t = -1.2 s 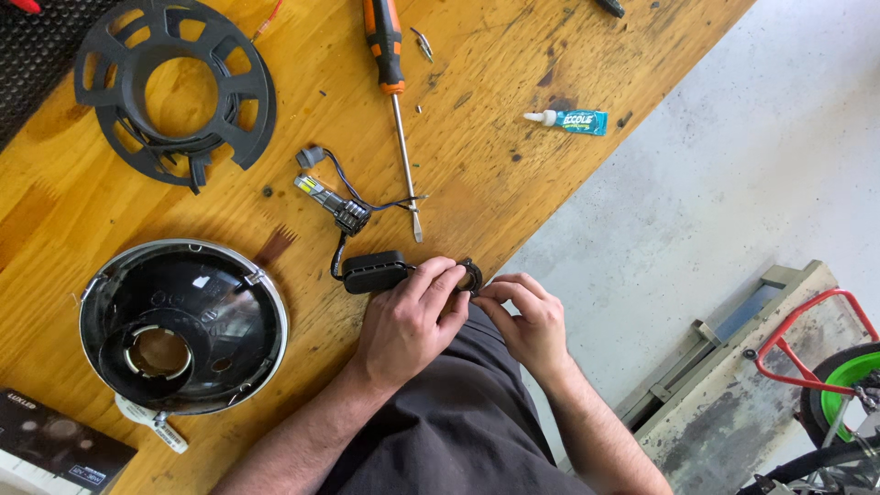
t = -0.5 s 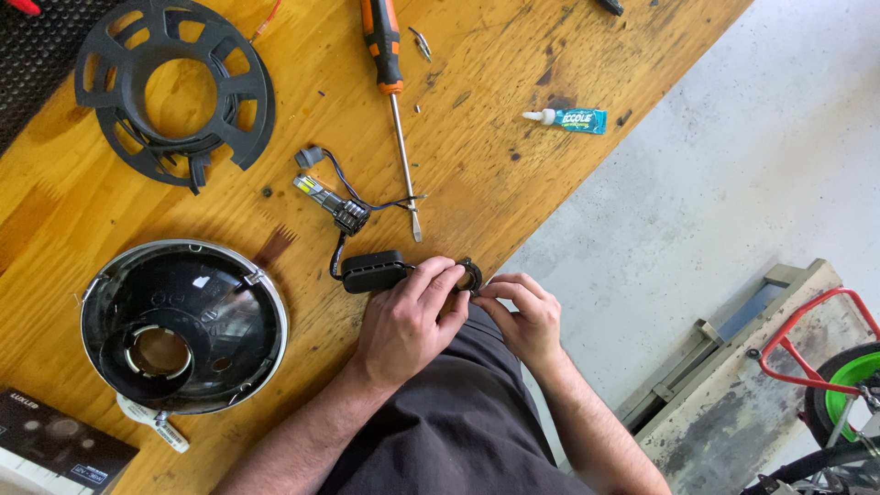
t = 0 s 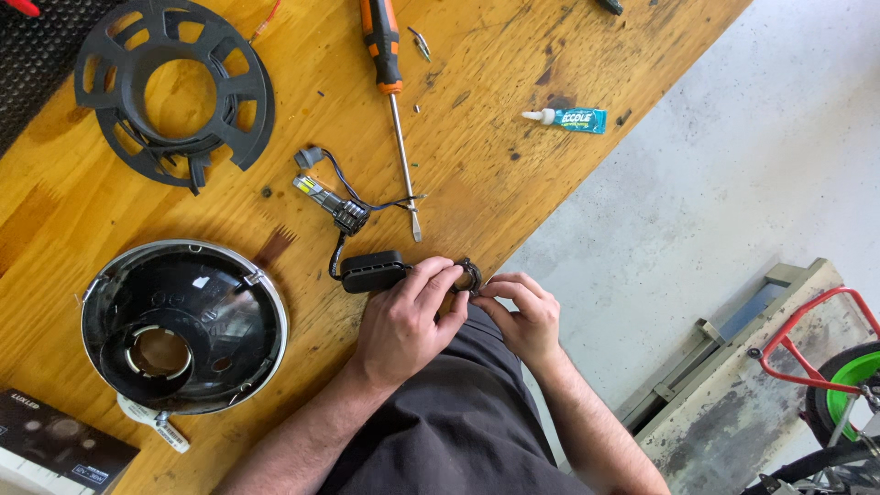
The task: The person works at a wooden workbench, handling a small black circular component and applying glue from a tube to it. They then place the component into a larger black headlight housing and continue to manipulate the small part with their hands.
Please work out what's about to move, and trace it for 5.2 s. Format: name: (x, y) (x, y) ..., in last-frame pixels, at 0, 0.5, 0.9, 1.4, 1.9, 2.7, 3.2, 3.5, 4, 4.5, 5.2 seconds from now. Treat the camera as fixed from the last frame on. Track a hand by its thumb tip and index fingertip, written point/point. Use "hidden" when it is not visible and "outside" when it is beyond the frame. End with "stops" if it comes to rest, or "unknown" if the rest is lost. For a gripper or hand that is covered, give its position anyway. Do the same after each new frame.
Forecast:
small black plastic adapter ring: (466, 276) (465, 281) (464, 289) (456, 338) (461, 345) (451, 377) (443, 391) (441, 396) stops
left hand: (465, 290)/(464, 266) (460, 295)/(461, 272) (461, 305)/(456, 282) (436, 329)/(457, 324) (447, 330)/(461, 344) (449, 386)/(449, 364) (447, 402)/(438, 371) (446, 404)/(441, 374) (445, 405)/(438, 375) (444, 407)/(439, 378) (442, 408)/(441, 381)
right hand: (476, 298)/(484, 293) (491, 298)/(490, 297) (497, 293)/(493, 295) (506, 300)/(498, 305) (485, 333)/(487, 341) (478, 368)/(474, 370) (467, 387)/(472, 386) (465, 393)/(470, 390) (464, 391)/(469, 391) (461, 393)/(467, 393) (462, 403)/(469, 395)

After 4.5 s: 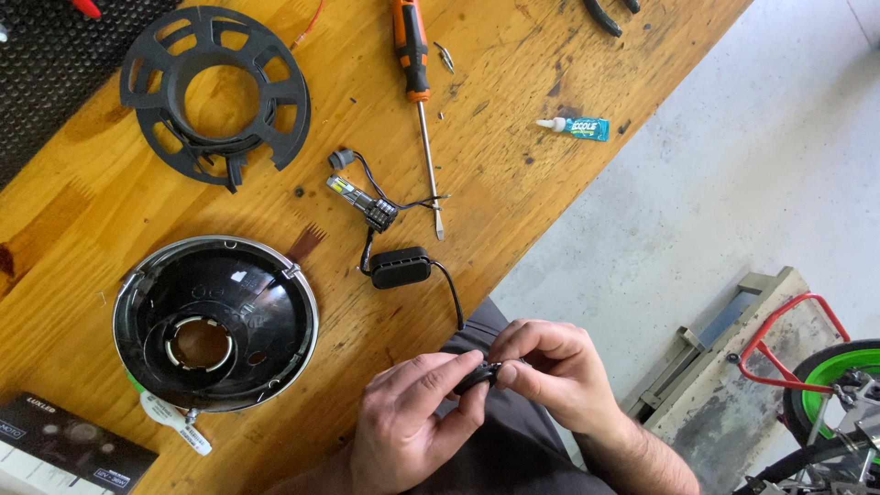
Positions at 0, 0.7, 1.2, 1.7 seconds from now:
right hand: (499, 371)/(501, 373) (501, 380)/(503, 375) (522, 350)/(503, 368) (522, 347)/(515, 341)

